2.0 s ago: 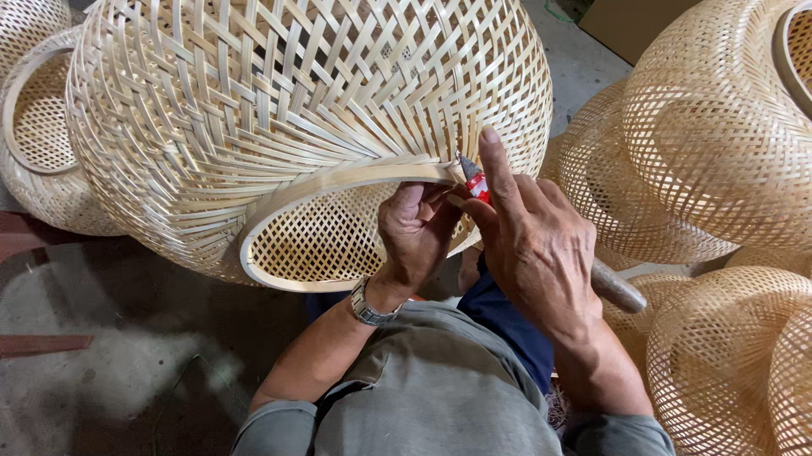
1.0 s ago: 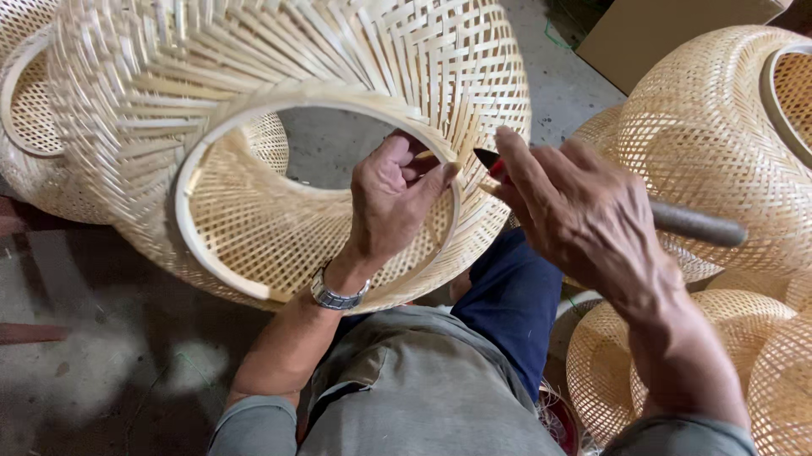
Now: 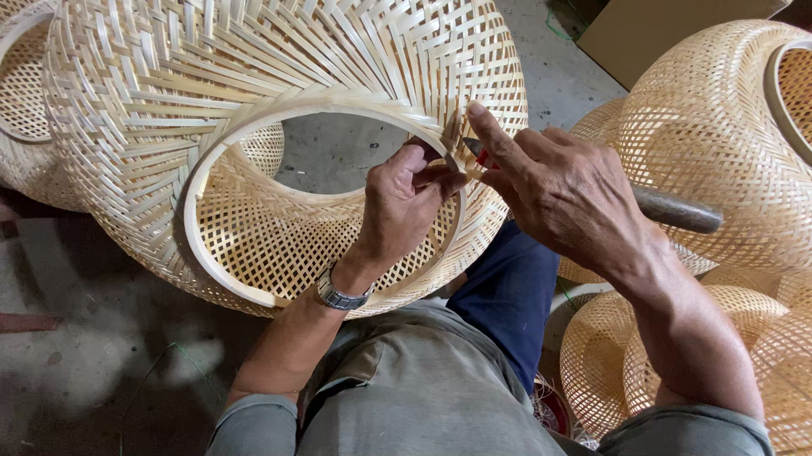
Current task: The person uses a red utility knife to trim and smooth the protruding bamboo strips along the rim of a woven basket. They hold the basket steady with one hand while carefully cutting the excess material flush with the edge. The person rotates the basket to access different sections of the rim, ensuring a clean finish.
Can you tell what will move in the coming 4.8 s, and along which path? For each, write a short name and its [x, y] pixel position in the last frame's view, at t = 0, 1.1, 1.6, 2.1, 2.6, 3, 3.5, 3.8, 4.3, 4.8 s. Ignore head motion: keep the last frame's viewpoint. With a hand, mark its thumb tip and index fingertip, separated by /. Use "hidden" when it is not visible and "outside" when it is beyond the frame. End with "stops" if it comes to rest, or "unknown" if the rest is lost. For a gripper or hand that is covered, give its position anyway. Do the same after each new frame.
large woven bamboo basket: [285, 133] [297, 131] [300, 131] [345, 151] [362, 155] [371, 158] [376, 162] [379, 166] [377, 164] [389, 132]
knife with red band and grey handle: [594, 187] [560, 175] [548, 191] [556, 183] [545, 180] [559, 236] [550, 188] [558, 166] [612, 202] [521, 254]
left hand: [457, 175]/[456, 162] [452, 181]/[455, 162] [439, 185]/[438, 162] [422, 191]/[421, 154] [445, 155]/[437, 132] [460, 193]/[457, 140] [467, 213]/[473, 161] [476, 214]/[476, 155] [463, 204]/[449, 128] [433, 185]/[446, 128]
right hand: [483, 179]/[479, 107] [480, 165]/[460, 127] [477, 186]/[463, 144] [528, 167]/[551, 109] [537, 177]/[549, 135] [505, 215]/[505, 187] [478, 194]/[473, 172] [479, 181]/[479, 172] [512, 206]/[533, 143] [478, 239]/[542, 174]

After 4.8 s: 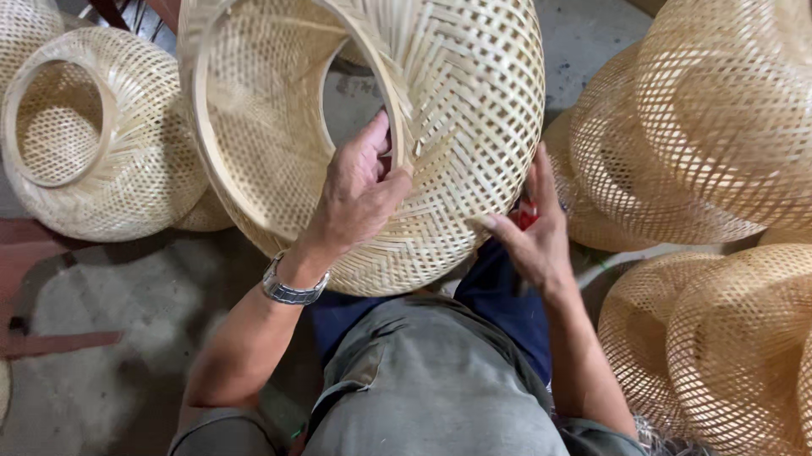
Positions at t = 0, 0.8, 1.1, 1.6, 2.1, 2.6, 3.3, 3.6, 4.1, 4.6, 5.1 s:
large woven bamboo basket: [364, 114] [391, 117] [391, 116] [390, 116] [388, 117] [391, 117] [388, 119] [408, 125] [443, 141] stops
knife with red band and grey handle: [523, 228] [517, 244] [516, 247] [513, 254] [511, 255] [511, 258] [511, 261] [543, 270] [545, 280] [574, 250] [553, 246]
left hand: [415, 166]/[422, 101] [434, 175]/[403, 157] [428, 171]/[403, 162] [412, 177]/[397, 174] [425, 183]/[404, 167] [409, 181]/[395, 176] [407, 194]/[389, 187] [416, 201]/[400, 194] [455, 205]/[449, 192] [458, 204]/[455, 178] [459, 211]/[462, 165]
right hand: [475, 217]/[541, 138] [466, 240]/[533, 175] [464, 245]/[531, 178] [464, 250]/[530, 186] [460, 252]/[526, 186] [460, 254]/[528, 188] [464, 256]/[528, 189] [495, 243]/[528, 209] [511, 246]/[516, 224] [518, 247]/[491, 205] [499, 244]/[478, 210]

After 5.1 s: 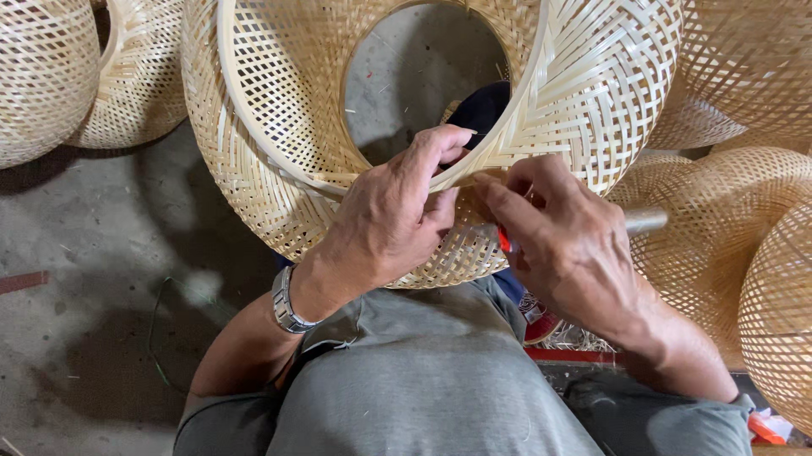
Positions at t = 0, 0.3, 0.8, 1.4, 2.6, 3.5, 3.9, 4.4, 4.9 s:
large woven bamboo basket: [431, 101] [430, 104] [419, 101] [416, 104] [448, 106] stops
knife with red band and grey handle: [571, 231] [568, 205] [557, 213] [563, 211] [621, 264] [711, 263] [717, 221] [711, 213] [712, 206]
left hand: [456, 188]/[462, 133] [443, 190]/[462, 132] [443, 188]/[459, 130] [456, 187]/[460, 132] [494, 177]/[467, 154] [499, 187]/[478, 164] [491, 182]/[484, 165] [495, 181]/[478, 167] [496, 185]/[488, 164]
right hand: [503, 225]/[480, 187] [506, 207]/[480, 174] [510, 192]/[510, 175] [503, 183]/[512, 169] [597, 228]/[616, 193] [576, 259]/[585, 174] [582, 227]/[515, 163] [567, 241]/[515, 182] [575, 225]/[513, 185]

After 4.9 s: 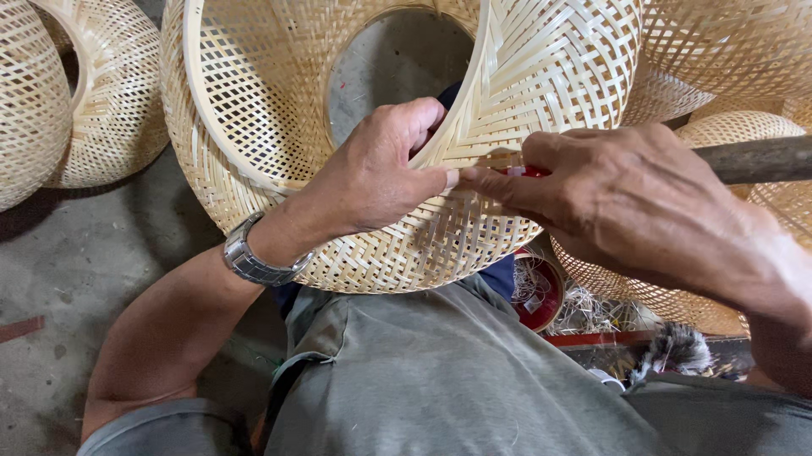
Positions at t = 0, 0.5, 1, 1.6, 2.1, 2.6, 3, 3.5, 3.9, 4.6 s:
knife with red band and grey handle: [653, 167] [659, 170] [710, 153] [582, 232] [577, 226] [569, 231] [564, 245] [586, 214] [585, 207] [575, 218]
left hand: [455, 173]/[446, 155] [460, 174]/[455, 156] [467, 162]/[442, 161] [468, 162]/[439, 165] [459, 186]/[449, 156] [460, 173]/[443, 94] [455, 177]/[428, 116] [457, 177]/[428, 107] [454, 172]/[448, 125] [439, 177]/[453, 132]
right hand: [536, 203]/[473, 172] [519, 181]/[476, 167] [676, 157]/[710, 127] [508, 234]/[491, 188] [509, 230]/[487, 180] [500, 239]/[486, 176] [502, 219]/[504, 188] [498, 215]/[490, 185] stops

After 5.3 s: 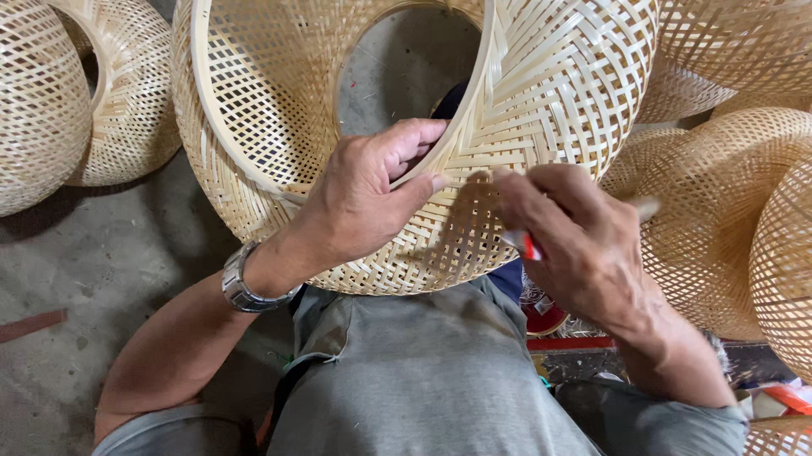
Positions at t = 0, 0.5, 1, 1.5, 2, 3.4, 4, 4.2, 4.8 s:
large woven bamboo basket: [416, 104] [405, 102] [350, 64] [360, 58] [360, 58] [354, 74] [208, 8] [179, 24] [158, 62]
knife with red band and grey handle: [577, 228] [572, 240] [561, 183] [553, 195] [548, 194] [568, 181] [487, 179] [467, 182] [443, 193]
left hand: [446, 175]/[458, 132] [470, 170]/[449, 146] [441, 157]/[421, 131] [445, 160]/[424, 134] [445, 163]/[424, 137] [244, 41]/outside [358, 68]/[355, 34] [346, 88]/[352, 44] [340, 97]/[321, 60]
right hand: [507, 217]/[507, 179] [538, 212]/[601, 154] [534, 152]/[575, 77] [509, 171]/[582, 85] [504, 170]/[582, 87] [517, 193]/[587, 84] [447, 178]/[498, 83] [427, 189]/[455, 96] [400, 196]/[412, 129]

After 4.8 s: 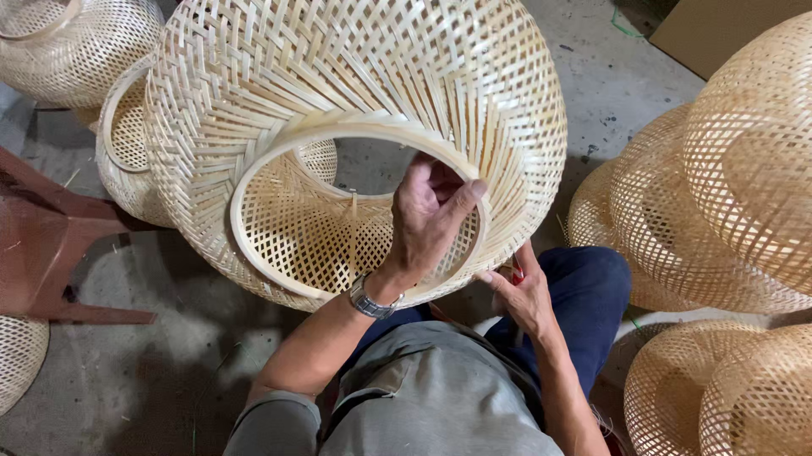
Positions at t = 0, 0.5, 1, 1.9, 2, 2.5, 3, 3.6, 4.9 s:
large woven bamboo basket: [355, 139] [353, 141] [362, 138] [358, 145] [356, 146] [355, 145] [368, 147] [373, 151] [427, 162]
knife with red band and grey handle: [518, 281] [517, 281] [570, 306] [496, 286] [507, 289] [515, 294] [524, 284] [572, 269] [511, 305]
left hand: [474, 188]/[466, 163] [424, 167]/[446, 173] [393, 174]/[415, 177] [448, 217]/[458, 228] [448, 212]/[457, 227] [441, 214]/[457, 222] [449, 221]/[458, 227] [448, 225]/[459, 220] [484, 219]/[480, 192]
right hand: [481, 273]/[504, 223] [478, 275]/[497, 231] [545, 278]/[552, 255] [457, 284]/[493, 195] [462, 284]/[489, 197] [468, 296]/[484, 207] [477, 286]/[476, 208] [540, 258]/[525, 239] [495, 304]/[511, 256]

